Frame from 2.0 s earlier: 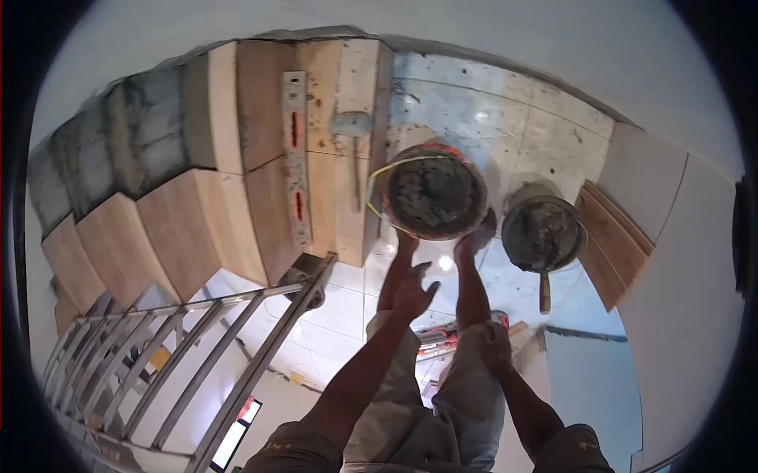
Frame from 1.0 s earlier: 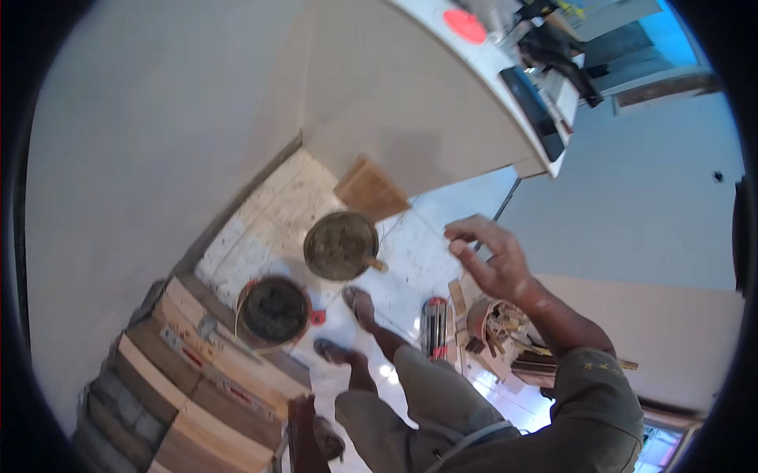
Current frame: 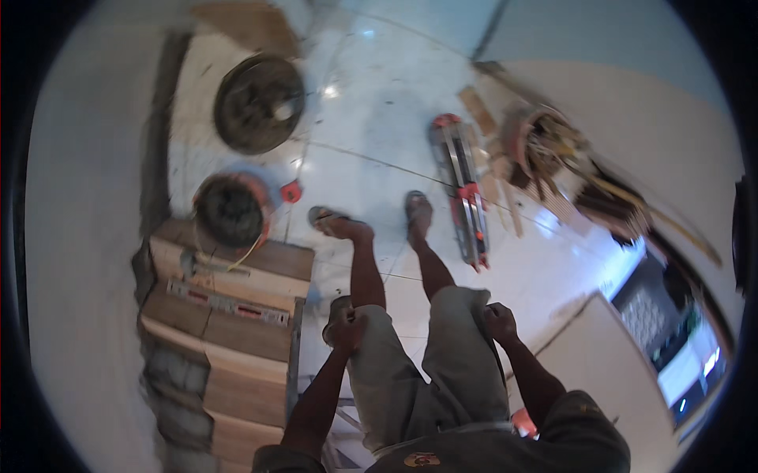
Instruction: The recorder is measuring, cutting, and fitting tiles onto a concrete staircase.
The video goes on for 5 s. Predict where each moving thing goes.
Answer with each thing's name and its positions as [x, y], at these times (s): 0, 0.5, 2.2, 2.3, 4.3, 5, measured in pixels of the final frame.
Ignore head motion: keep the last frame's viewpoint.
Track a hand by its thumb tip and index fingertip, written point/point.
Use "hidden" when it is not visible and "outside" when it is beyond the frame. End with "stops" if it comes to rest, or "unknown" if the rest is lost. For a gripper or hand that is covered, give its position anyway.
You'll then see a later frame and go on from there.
red tape measure: [290, 192] [290, 192] [265, 302] [268, 307] [261, 278] [238, 233]
left hand: [364, 315]/[354, 313] [389, 306]/[369, 298] [225, 334]/[221, 341] [225, 337]/[219, 343] [233, 344]/[235, 340] [188, 310]/[191, 304]
right hand: [484, 310]/[483, 313] [333, 206]/[332, 189] [159, 294]/[154, 281] [159, 298]/[154, 286] [228, 314]/[224, 302] [182, 303]/[188, 284]

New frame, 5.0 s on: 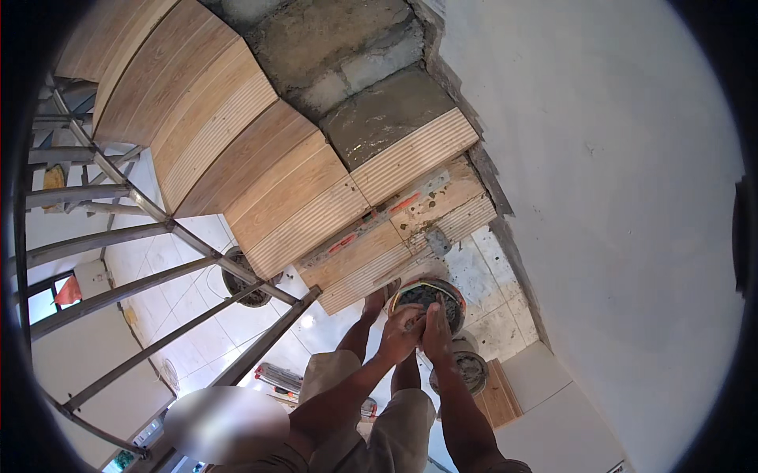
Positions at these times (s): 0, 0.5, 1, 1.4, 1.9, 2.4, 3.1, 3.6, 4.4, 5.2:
red tape measure: [402, 303] [451, 351] [427, 303] [423, 282] stops
left hand: [421, 317]/[420, 307] [379, 228]/[384, 229] [349, 159]/[349, 164] [342, 150]/[340, 158] stops
right hand: [430, 307]/[432, 297] [444, 348]/[451, 357] [427, 300]/[431, 312] [426, 282]/[432, 290] [427, 280]/[433, 285] [432, 281]/[436, 284] [434, 281]/[438, 280] [437, 278]/[439, 281] [435, 280]/[438, 281] [431, 282]/[435, 282]

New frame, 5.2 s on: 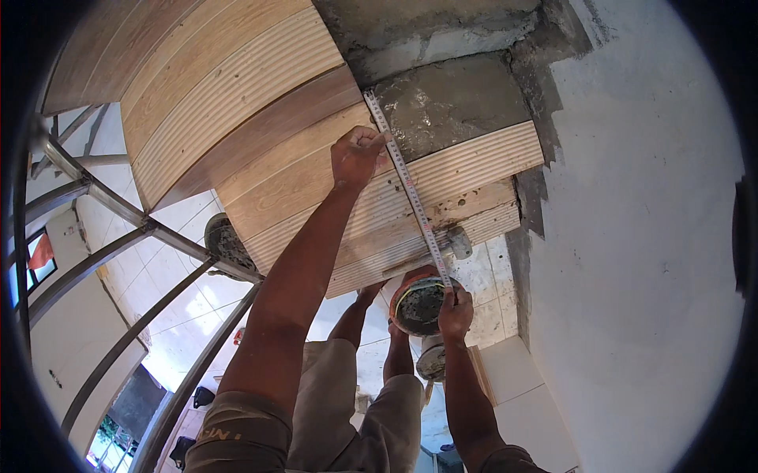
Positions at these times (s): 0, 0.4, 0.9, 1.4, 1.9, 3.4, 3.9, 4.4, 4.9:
red tape measure: [452, 294] [452, 294] [452, 296] [452, 295] [451, 296] [291, 238] [295, 238] [299, 233] [297, 232]
left hand: [388, 134]/[381, 141] [388, 136]/[380, 140] [387, 134]/[380, 140] [389, 134]/[381, 141] [392, 139]/[382, 143] [299, 212]/[291, 224] [308, 208]/[302, 225] [315, 205]/[302, 220] [310, 210]/[310, 207]
right hand: [450, 289]/[452, 288] [449, 290]/[451, 288] [448, 289]/[450, 291] [448, 290]/[450, 291] [445, 293]/[446, 296] [361, 173]/[358, 182] [370, 175]/[367, 189] [382, 171]/[379, 183] [381, 174]/[378, 184]

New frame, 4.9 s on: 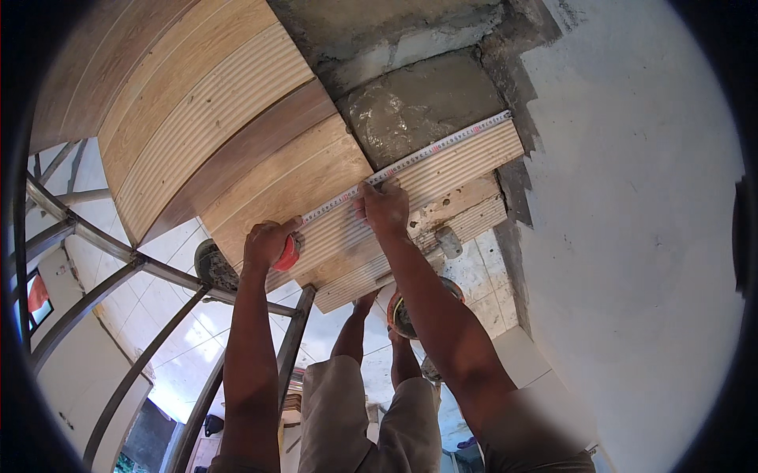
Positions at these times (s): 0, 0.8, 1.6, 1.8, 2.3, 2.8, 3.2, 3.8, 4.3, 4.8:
red tape measure: [285, 251] [287, 252] [274, 243] [258, 226] [268, 195] [263, 195] [264, 195] [269, 205] [260, 207] [266, 202]
left hand: [296, 227]/[296, 225] [298, 221]/[286, 240] [282, 208]/[275, 227] [260, 192]/[248, 212] [273, 166]/[260, 180] [267, 168]/[249, 179] [269, 167]/[252, 177] [268, 169]/[253, 180] [259, 173]/[246, 179] [269, 168]/[259, 176]
right hand: [362, 184]/[361, 194] [362, 182]/[361, 196] [349, 169]/[348, 182] [324, 144]/[320, 157] [334, 123]/[337, 133] [326, 124]/[329, 137] [323, 129]/[331, 140] [330, 128]/[333, 137] [314, 133]/[323, 144] [329, 130]/[338, 139]

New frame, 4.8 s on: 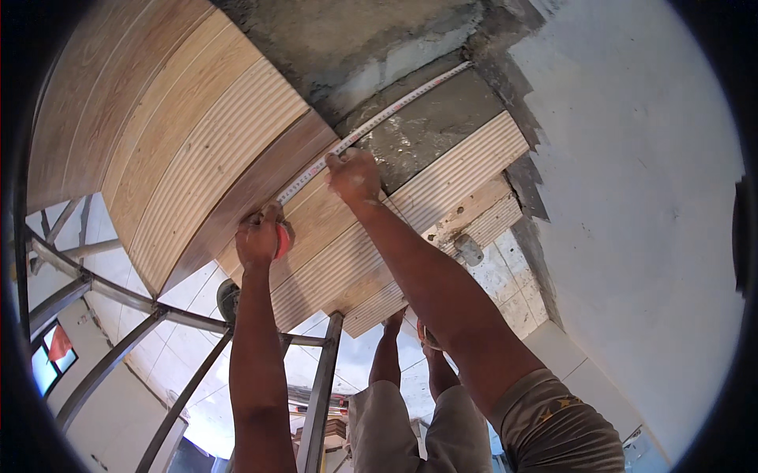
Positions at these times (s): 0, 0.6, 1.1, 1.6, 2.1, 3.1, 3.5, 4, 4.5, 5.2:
red tape measure: [281, 239] [283, 238] [279, 241] [308, 287] [436, 390] [321, 411] [289, 415] [226, 444] [242, 450] [347, 445]
left hand: [278, 205]/[269, 214] [277, 209]/[270, 219] [271, 207]/[269, 222] [303, 261]/[296, 270] [441, 368]/[431, 374] [349, 404]/[331, 403] [315, 414]/[297, 407] [246, 440]/[231, 437] [259, 449]/[247, 443] [359, 432]/[351, 435]
right hand: [331, 160]/[342, 167] [328, 157]/[336, 167] [326, 159]/[331, 171] [337, 214]/[343, 230] [482, 353]/[475, 357] [296, 461]/[292, 447] [243, 448]/[227, 434] [210, 448]/[217, 440] [234, 445]/[233, 442] [502, 413]/[510, 414]

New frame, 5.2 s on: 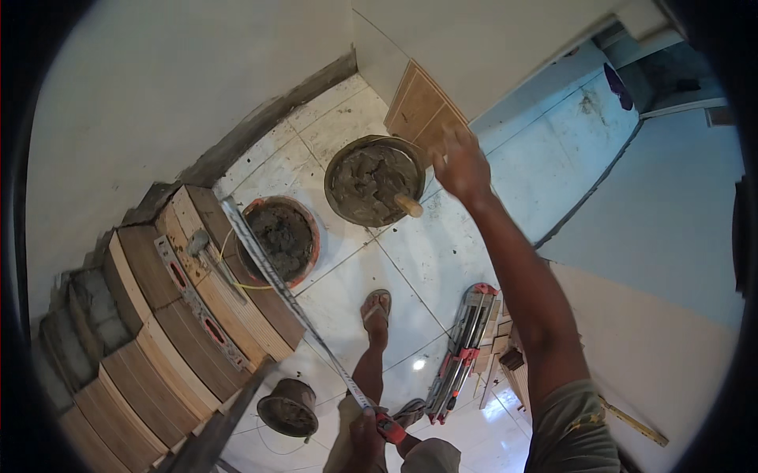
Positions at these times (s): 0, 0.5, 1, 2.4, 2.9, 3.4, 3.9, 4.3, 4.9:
red tape measure: [390, 429] [395, 413] [416, 405] [446, 378] [486, 433] outside [388, 436] [379, 357] [366, 336]
wood-look tile: [424, 115] [424, 116] [474, 114] [474, 115] [483, 147] [432, 342] [458, 325] [430, 318] [399, 312]
left hand: [369, 409]/[387, 414] [370, 391]/[388, 401] [397, 389]/[405, 395] [421, 359]/[439, 367] [431, 413]/[454, 415] [378, 450]/[402, 458] [373, 418]/[385, 421] [375, 336]/[385, 342] [366, 319]/[371, 323]
right hand: [438, 155]/[450, 134] [428, 118]/[439, 91] [480, 120]/[473, 113] [480, 120]/[476, 109] [504, 141]/[501, 131] [290, 376]/[309, 331] [496, 365]/[484, 355] [464, 369]/[452, 358] [416, 365]/[419, 351]

